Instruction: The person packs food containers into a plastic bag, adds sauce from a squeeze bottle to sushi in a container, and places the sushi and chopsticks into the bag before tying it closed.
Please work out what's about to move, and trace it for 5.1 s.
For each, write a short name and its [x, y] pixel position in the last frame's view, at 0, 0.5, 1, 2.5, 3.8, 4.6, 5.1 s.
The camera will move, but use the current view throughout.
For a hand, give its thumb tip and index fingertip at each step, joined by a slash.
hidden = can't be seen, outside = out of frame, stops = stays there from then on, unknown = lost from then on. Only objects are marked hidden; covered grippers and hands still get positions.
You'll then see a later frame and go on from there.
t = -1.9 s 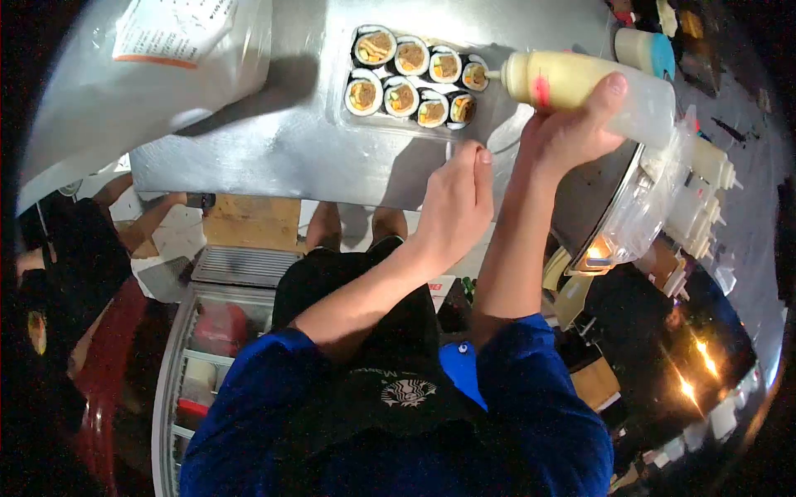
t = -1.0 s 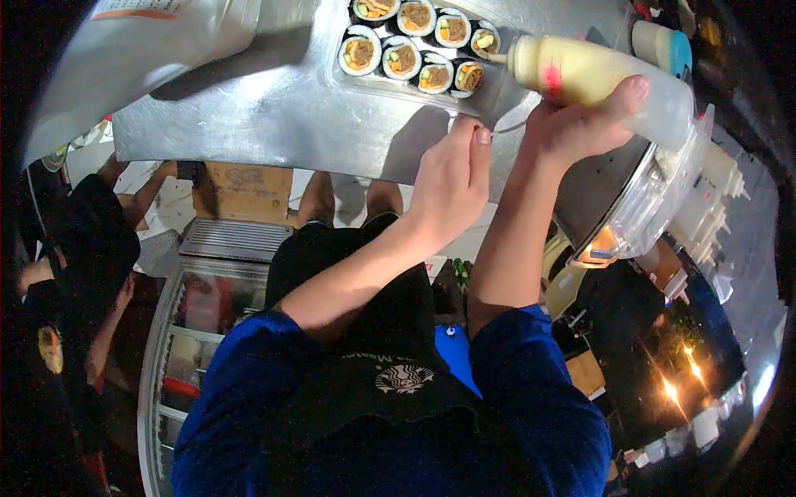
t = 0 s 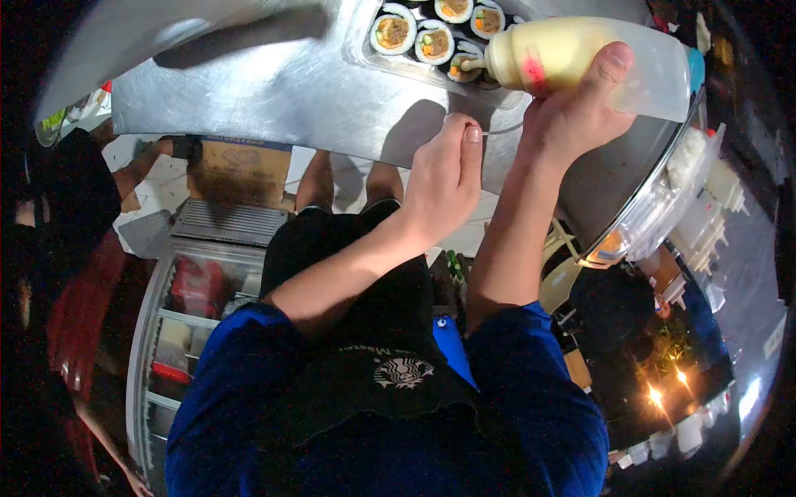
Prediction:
squeeze bottle of pale yellow sauce: [587, 65] [610, 23] outside outside [595, 19] [741, 340] [678, 485]
left hand: [475, 131]/[473, 132] [504, 107]/[497, 112] [479, 88]/[474, 93] [417, 101]/[427, 109] [456, 108]/[456, 112] [591, 428]/[575, 392] outside
right hand: [618, 50]/[615, 44] [652, 9]/[650, 8] outside outside [645, 18]/[631, 12] [752, 324]/[752, 216] [690, 458]/[715, 430]

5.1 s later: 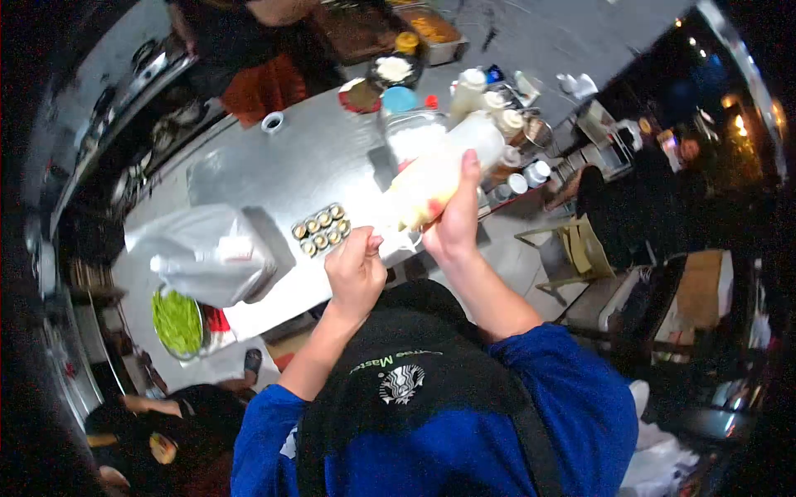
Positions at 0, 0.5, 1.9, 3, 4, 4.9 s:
squeeze bottle of pale yellow sauce: [445, 171] [554, 117] [505, 130] stops
left hand: [373, 229]/[371, 230] [517, 140]/[510, 144] [308, 248]/[307, 248] [482, 352]/[478, 345] [495, 361]/[491, 356] [483, 363]/[481, 359]
right hand: [479, 153]/[432, 148] [580, 109]/[557, 103] [449, 183]/[451, 177] outside outside outside

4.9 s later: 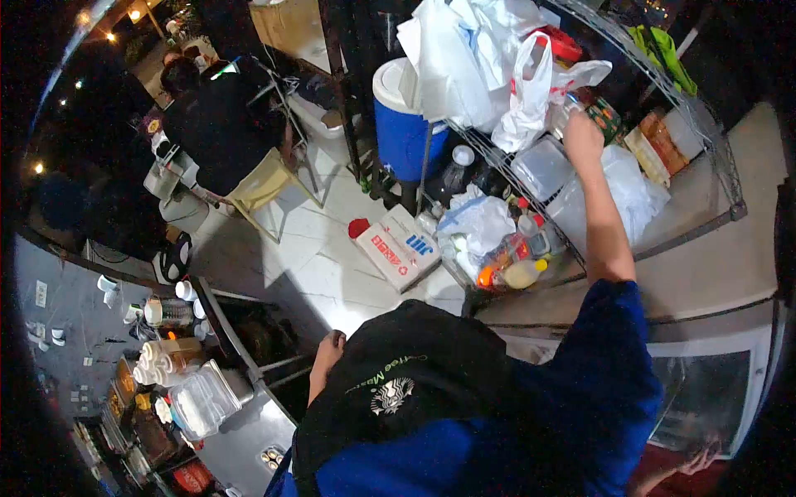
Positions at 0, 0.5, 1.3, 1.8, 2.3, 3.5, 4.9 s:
clear plastic container lid: [567, 118] [350, 261] [274, 475] [276, 470] [279, 469] [285, 459] hidden
left hand: [343, 336]/[342, 335] [281, 361]/[295, 355] [279, 494]/[277, 492] [285, 486]/[281, 485] [286, 484]/[285, 484] outside outside
right hand: [575, 123]/[575, 123] [390, 225]/[385, 221] [251, 466]/[249, 464] [253, 461]/[251, 459] [257, 460]/[255, 458] [273, 447]/[261, 441] outside

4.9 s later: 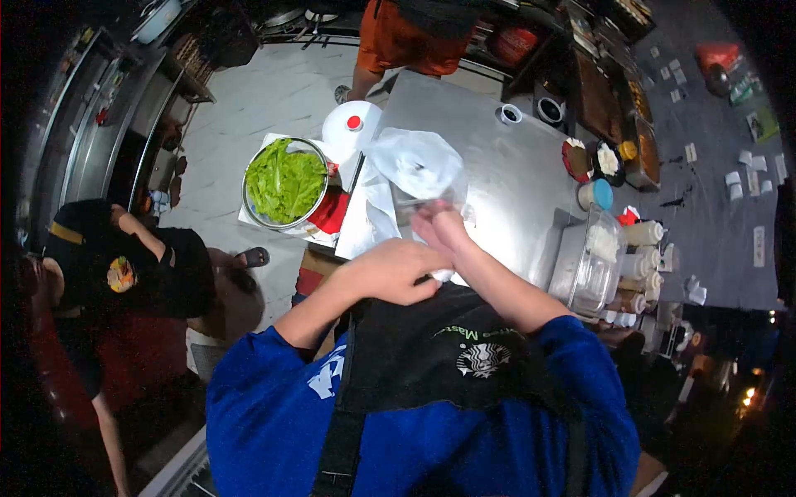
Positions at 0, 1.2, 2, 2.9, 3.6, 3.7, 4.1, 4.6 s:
white plastic takeout bag: [417, 186] [475, 220] [517, 252] [516, 244] [504, 251] [510, 257] [501, 250] [499, 246]
left hand: [433, 284]/[452, 269] [511, 185]/[520, 165] [589, 262]/[597, 248] [572, 238]/[583, 240] [555, 236]/[553, 231] [573, 250]/[573, 245] [551, 245]/[558, 238] [566, 256]/[567, 254]
right hand: [426, 203]/[427, 199] [583, 238]/[589, 228] [565, 252]/[557, 244] [562, 259]/[566, 241] [561, 246]/[553, 248] [544, 256]/[546, 249] [567, 231]/[538, 257] [528, 237]/[529, 230]

